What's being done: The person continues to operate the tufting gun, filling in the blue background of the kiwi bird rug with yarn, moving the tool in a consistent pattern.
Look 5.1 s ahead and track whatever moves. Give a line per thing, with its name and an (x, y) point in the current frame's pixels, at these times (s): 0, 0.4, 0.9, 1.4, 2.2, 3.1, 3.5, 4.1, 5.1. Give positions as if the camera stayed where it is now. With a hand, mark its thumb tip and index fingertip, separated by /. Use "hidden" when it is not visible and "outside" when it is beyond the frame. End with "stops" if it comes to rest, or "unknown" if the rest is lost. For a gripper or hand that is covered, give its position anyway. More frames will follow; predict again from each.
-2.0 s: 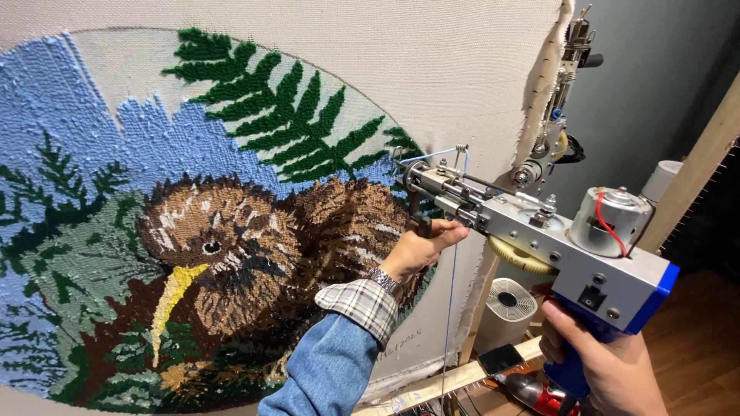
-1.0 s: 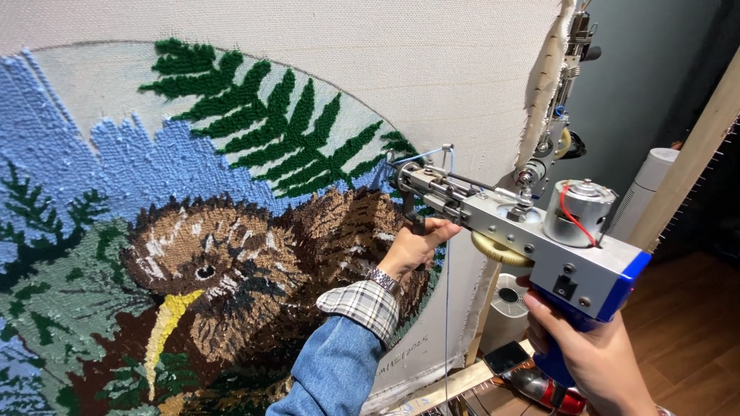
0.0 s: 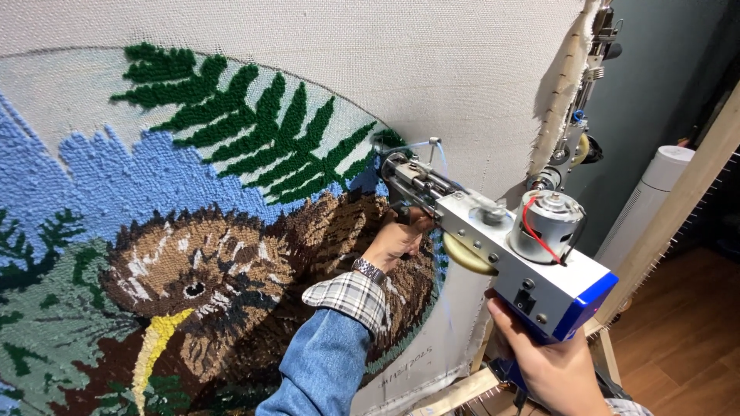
silver and blue tufting gun: (505, 247) (513, 249) (505, 240) (538, 249) (577, 257) (569, 261) (553, 259) (527, 249) (500, 253)
light blue yarn strand: (442, 247) (443, 246) (432, 238) (465, 244) (469, 240) (478, 247) (463, 251) (447, 248) (440, 249)
left hand: (433, 220)/(438, 218) (432, 219)/(433, 221) (430, 215)/(430, 216) (455, 227)/(461, 226) (469, 232)/(479, 231) (388, 175)/(399, 173) (435, 228)/(442, 215) (445, 228)/(442, 232) (431, 225)/(425, 231)
right hand: (496, 314)/(507, 290) (501, 311)/(513, 282) (494, 304)/(496, 292) (525, 306)/(534, 300) (569, 314)/(582, 328) (568, 318)/(569, 317) (549, 319)/(552, 313) (524, 307)/(530, 295) (490, 310)/(504, 290)

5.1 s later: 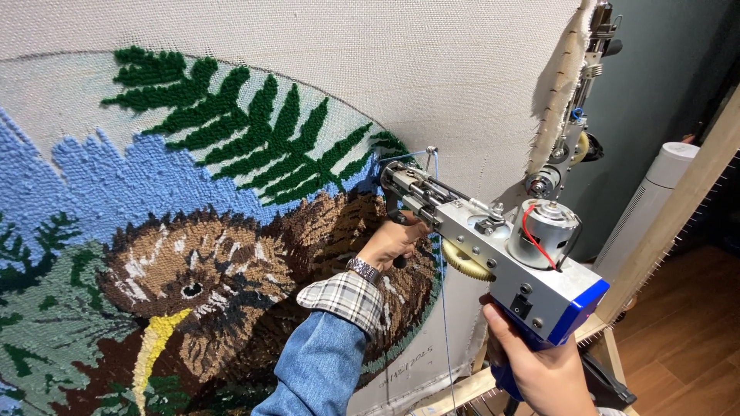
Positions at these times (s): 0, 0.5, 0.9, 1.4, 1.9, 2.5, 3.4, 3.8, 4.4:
silver and blue tufting gun: (501, 253) (505, 255) (523, 253) (523, 251) (558, 260) (574, 265) (591, 267) (590, 270) (596, 274)
light blue yarn strand: (441, 247) (439, 250) (454, 244) (454, 249) (478, 250) (495, 255) (510, 259) (507, 259) (505, 264)
left hand: (432, 223)/(425, 229) (434, 224)/(435, 226) (442, 217)/(439, 223) (438, 215)/(439, 222) (466, 234)/(463, 237) (480, 242)/(459, 237) (378, 170)/(393, 165) (406, 194)/(416, 185) (415, 210)/(458, 212)
right hand: (488, 313)/(503, 292) (495, 313)/(514, 285) (509, 319)/(530, 291) (508, 311)/(521, 293) (548, 322)/(558, 307) (567, 330)/(577, 331) (585, 324)/(587, 325) (584, 329)/(588, 327) (587, 333)/(588, 333)

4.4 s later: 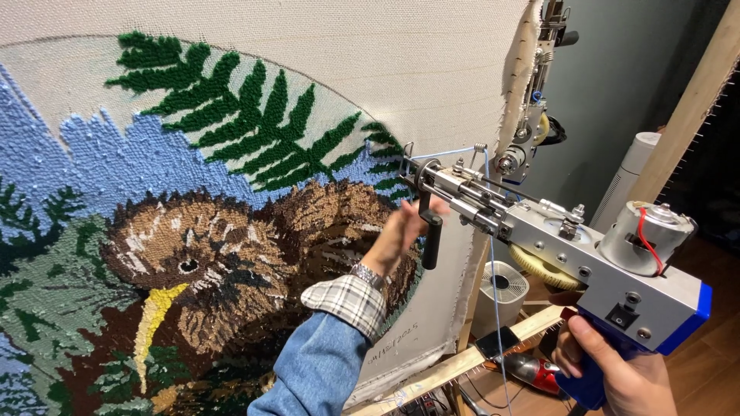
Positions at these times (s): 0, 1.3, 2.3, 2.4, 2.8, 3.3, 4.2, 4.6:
silver and blue tufting gun: (579, 261) (564, 253) (541, 241) (538, 240) (517, 237) (517, 240) (550, 250) (585, 255)
light blue yarn strand: (493, 254) (461, 262) (463, 245) (465, 245) (457, 243) (456, 240) (462, 244) (474, 249)
left hand: (404, 203)/(446, 205) (466, 257)/(466, 254) (462, 229)/(463, 230) (459, 227)/(460, 229) (447, 222)/(445, 224) (442, 219)/(443, 218) (459, 232)/(454, 229) (476, 239)/(480, 240)
right hand: (572, 319)/(573, 319) (565, 315)/(568, 326) (535, 299)/(534, 291) (531, 299)/(532, 294) (509, 301)/(513, 292) (509, 303)/(517, 295) (543, 315)/(551, 294) (579, 315)/(584, 315)

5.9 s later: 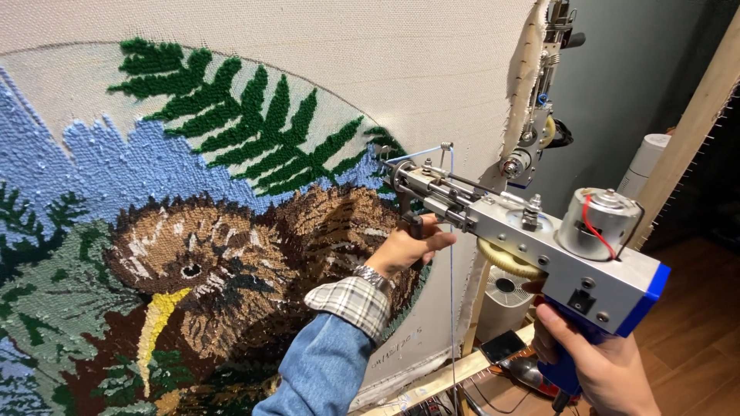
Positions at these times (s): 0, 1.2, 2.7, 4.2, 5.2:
silver and blue tufting gun: (546, 251) (500, 237) (538, 250) (586, 265) (493, 271)
light blue yarn strand: (452, 248) (441, 244) (470, 247) (490, 265) (431, 352)
left hand: (447, 236)/(446, 226) (436, 222)/(435, 221) (453, 236)/(461, 233) (485, 254)/(490, 253) (412, 266)/(418, 272)
right hand: (542, 309)/(547, 310) (493, 299)/(507, 271) (530, 316)/(537, 307) (584, 326)/(591, 334) (425, 365)/(427, 354)

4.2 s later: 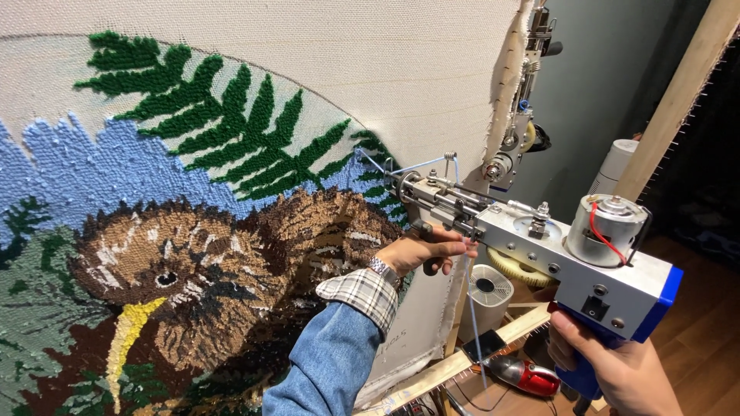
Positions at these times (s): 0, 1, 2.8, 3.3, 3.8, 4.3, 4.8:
silver and blue tufting gun: (556, 259) (470, 267) (461, 346) (484, 328) (499, 299) (515, 288) (532, 272)
light blue yarn strand: (467, 261) (412, 348) hidden (406, 237) (407, 235) (434, 298) (440, 282)
left hand: (463, 250)/(467, 249) (392, 264)/(399, 270) (402, 318)/(411, 309) (410, 301)/(412, 307) (412, 295)/(415, 299) (441, 287)/(440, 291) (447, 269)/(450, 274)
right hand: (555, 317)/(561, 324) (406, 362)/(407, 351) unknown

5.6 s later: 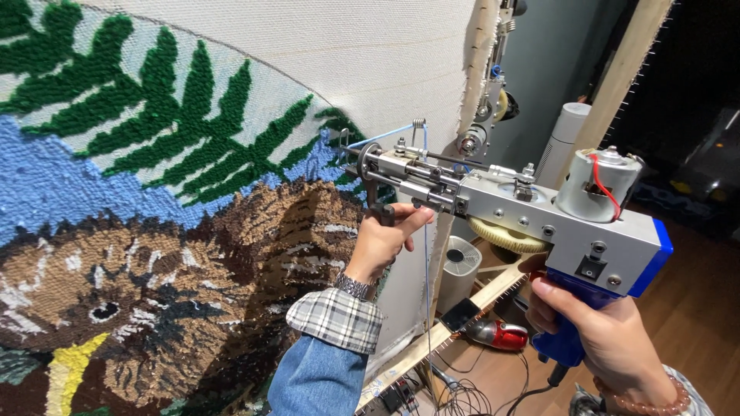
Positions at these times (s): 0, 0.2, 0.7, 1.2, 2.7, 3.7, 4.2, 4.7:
silver and blue tufting gun: (538, 223) (529, 221) (525, 217) (529, 227) (500, 232) (527, 239) (554, 239) (553, 238)
light blue yarn strand: (427, 231) (416, 229) (416, 227) (414, 231) (413, 230) (425, 231) (445, 227) (451, 226)
left hand: (430, 213)/(428, 215) (422, 207)/(424, 214) (419, 202)/(423, 208) (422, 207)/(425, 215) (407, 203)/(397, 232) (431, 216)/(435, 220) (433, 216)/(442, 207) (332, 142)/(340, 136)
right hand: (535, 281)/(533, 279) (524, 276)/(518, 275) (517, 274)/(516, 272) (522, 282)/(517, 271) (497, 302)/(502, 280) (517, 301)/(537, 286) (540, 303)/(565, 286) (542, 301)/(562, 287)

